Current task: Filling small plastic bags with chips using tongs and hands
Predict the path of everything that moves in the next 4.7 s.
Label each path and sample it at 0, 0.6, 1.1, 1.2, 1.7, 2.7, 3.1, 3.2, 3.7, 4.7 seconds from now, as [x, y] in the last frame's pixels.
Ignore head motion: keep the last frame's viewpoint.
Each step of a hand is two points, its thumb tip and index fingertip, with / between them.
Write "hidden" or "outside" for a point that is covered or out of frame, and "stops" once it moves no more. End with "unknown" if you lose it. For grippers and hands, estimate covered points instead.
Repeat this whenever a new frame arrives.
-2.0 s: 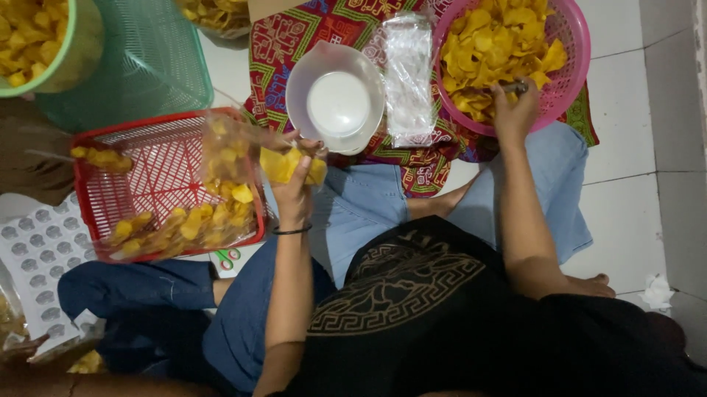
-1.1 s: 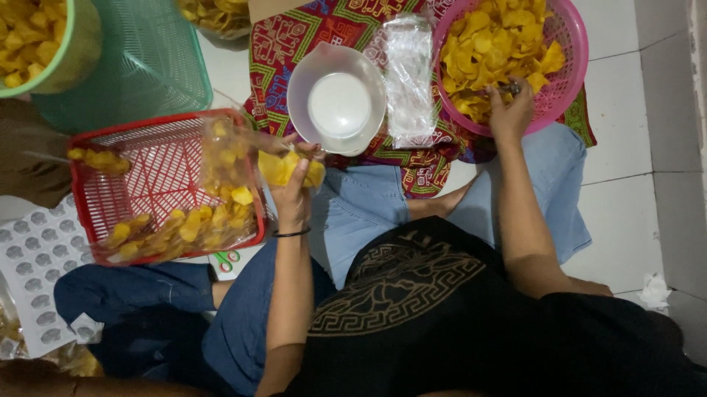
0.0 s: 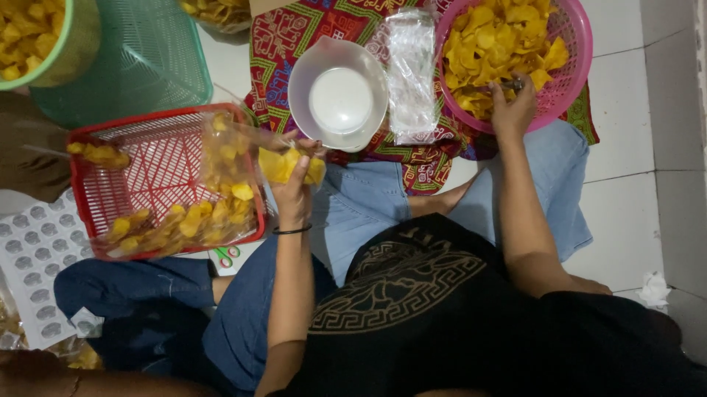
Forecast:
small clear plastic bag of chips: [286, 163] [287, 163] [287, 163] [287, 163] [288, 164] [291, 151] [297, 142] [296, 147] [293, 144] [352, 91]
left hand: [305, 156]/[289, 131] [309, 158]/[294, 131] [309, 158]/[294, 131] [309, 158]/[294, 131] [306, 157]/[291, 132] [319, 146]/[301, 120] [329, 141]/[311, 116] [328, 140]/[310, 118] [327, 141]/[307, 118] [358, 101]/[333, 71]

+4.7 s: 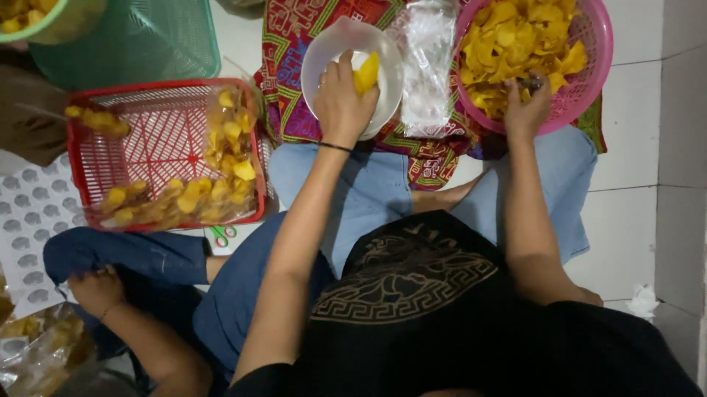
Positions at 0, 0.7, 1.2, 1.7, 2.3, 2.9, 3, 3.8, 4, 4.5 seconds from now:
small clear plastic bag of chips: [366, 74] [361, 89] stops
left hand: [372, 86]/[348, 51] [371, 160]/[359, 139] [375, 174]/[360, 139] [394, 177]/[375, 141] [397, 177]/[374, 142] [390, 174]/[374, 142] [393, 177]/[374, 141] [392, 176]/[372, 141] [391, 175]/[371, 141] [387, 185]/[367, 140]

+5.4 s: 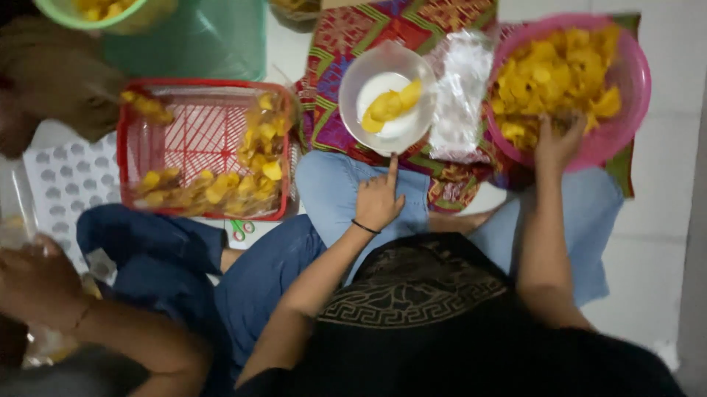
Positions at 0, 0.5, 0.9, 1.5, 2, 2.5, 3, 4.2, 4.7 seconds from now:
metal tongs: [559, 120] [585, 132] [582, 139] [531, 69] [569, 101] [569, 105] [561, 95] [564, 106] [552, 108]
right hand: [547, 115]/[569, 109] [600, 131]/[606, 136] [586, 137]/[593, 135] [523, 80]/[539, 67] [559, 96]/[578, 87] [553, 102]/[577, 89] [544, 94]/[571, 80] [546, 100]/[567, 93] [537, 107]/[550, 100]

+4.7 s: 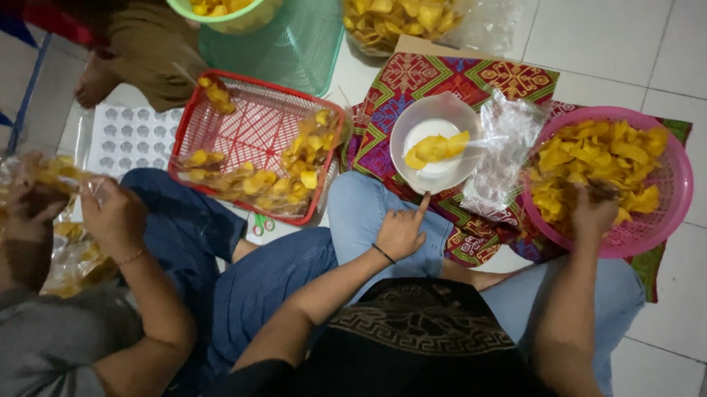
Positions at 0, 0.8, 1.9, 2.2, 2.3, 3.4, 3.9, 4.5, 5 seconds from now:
metal tongs: [597, 190] [580, 190] [545, 180] [554, 181] [562, 185] [577, 194] [576, 195] [571, 191] [575, 188]
left hand: [424, 231]/[424, 192] [429, 236]/[431, 197] [431, 237]/[432, 199] [431, 238]/[432, 199] [431, 238]/[432, 200] [431, 238]/[432, 199] [434, 251]/[431, 236] [371, 191]/[334, 129] [413, 223]/[409, 178]
right hand: [581, 185]/[595, 182] [560, 188]/[582, 184] [536, 193]/[550, 171] [545, 192]/[563, 171] [550, 189]/[569, 172] [561, 187]/[583, 183] [556, 186]/[579, 184] stops

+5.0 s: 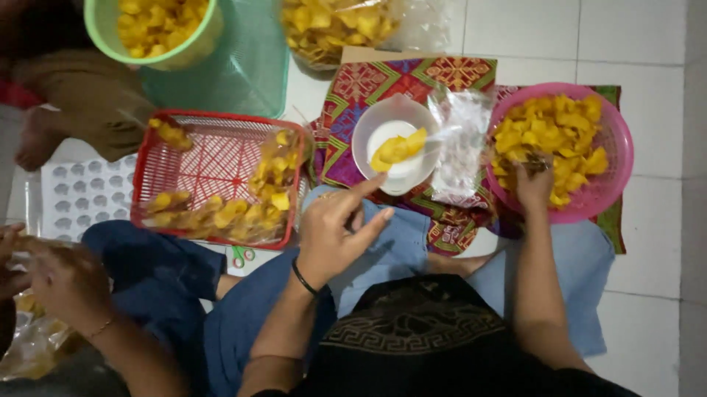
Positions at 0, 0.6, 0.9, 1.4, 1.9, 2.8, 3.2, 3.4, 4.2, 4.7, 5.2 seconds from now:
small clear plastic bag of chips: [401, 148] [401, 148] [401, 148] [401, 148] [401, 148] [399, 132] [377, 111] [379, 112] [401, 136] stops
metal tongs: [532, 162] [528, 164] [525, 164] [529, 166] [568, 164] [576, 172] [553, 173] [568, 172] [614, 158] [625, 149] [586, 171]
large yellow chip: hidden hidden hidden hidden hidden hidden hidden hidden [544, 133] [551, 122] [533, 157]
left hand: [392, 217]/[382, 175] [352, 213]/[327, 188] [323, 256]/[304, 257] [338, 251]/[323, 252] [404, 188]/[397, 168] [403, 150]/[385, 117] [385, 128]/[381, 109] [388, 126]/[385, 107] [411, 153]/[398, 120] [409, 154]/[397, 119] [412, 148]/[398, 116]
right hand: [515, 163]/[533, 155] [508, 160]/[530, 153] [507, 162]/[526, 151] [509, 161]/[532, 155] [543, 159]/[576, 153] [562, 168]/[570, 168] [541, 170]/[553, 169] [556, 165]/[564, 165] [623, 155]/[622, 154] [625, 141]/[628, 141] [587, 160]/[589, 164]

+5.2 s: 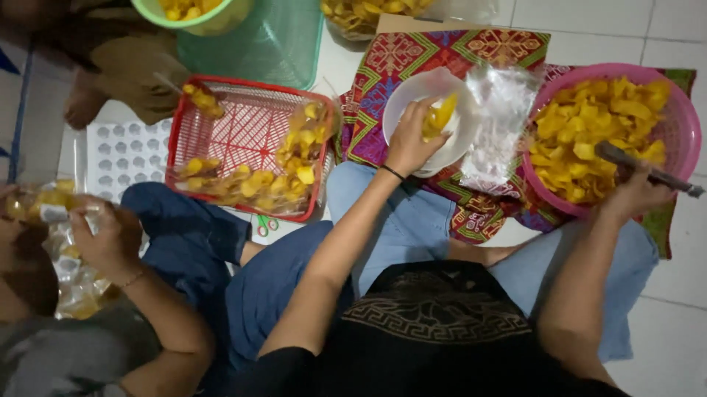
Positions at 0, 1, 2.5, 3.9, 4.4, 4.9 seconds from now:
small clear plastic bag of chips: [440, 115] [430, 107] [435, 117] [440, 121] [449, 122] [455, 127]
metal tongs: [647, 170] [654, 168] [691, 170] outside [651, 133] [596, 114]
large yellow chip: [585, 150] hidden [614, 136] [616, 140] [553, 135] [519, 130]
left hand: [449, 133]/[436, 97] [441, 127]/[425, 93] [448, 135]/[433, 103] [445, 139]/[436, 103] [439, 140]/[441, 100] [449, 144]/[450, 106]
right hand: [651, 158]/[653, 163] [659, 156]/[672, 163] [693, 166]/[698, 170] outside [678, 127]/[699, 114] [607, 102]/[638, 93]

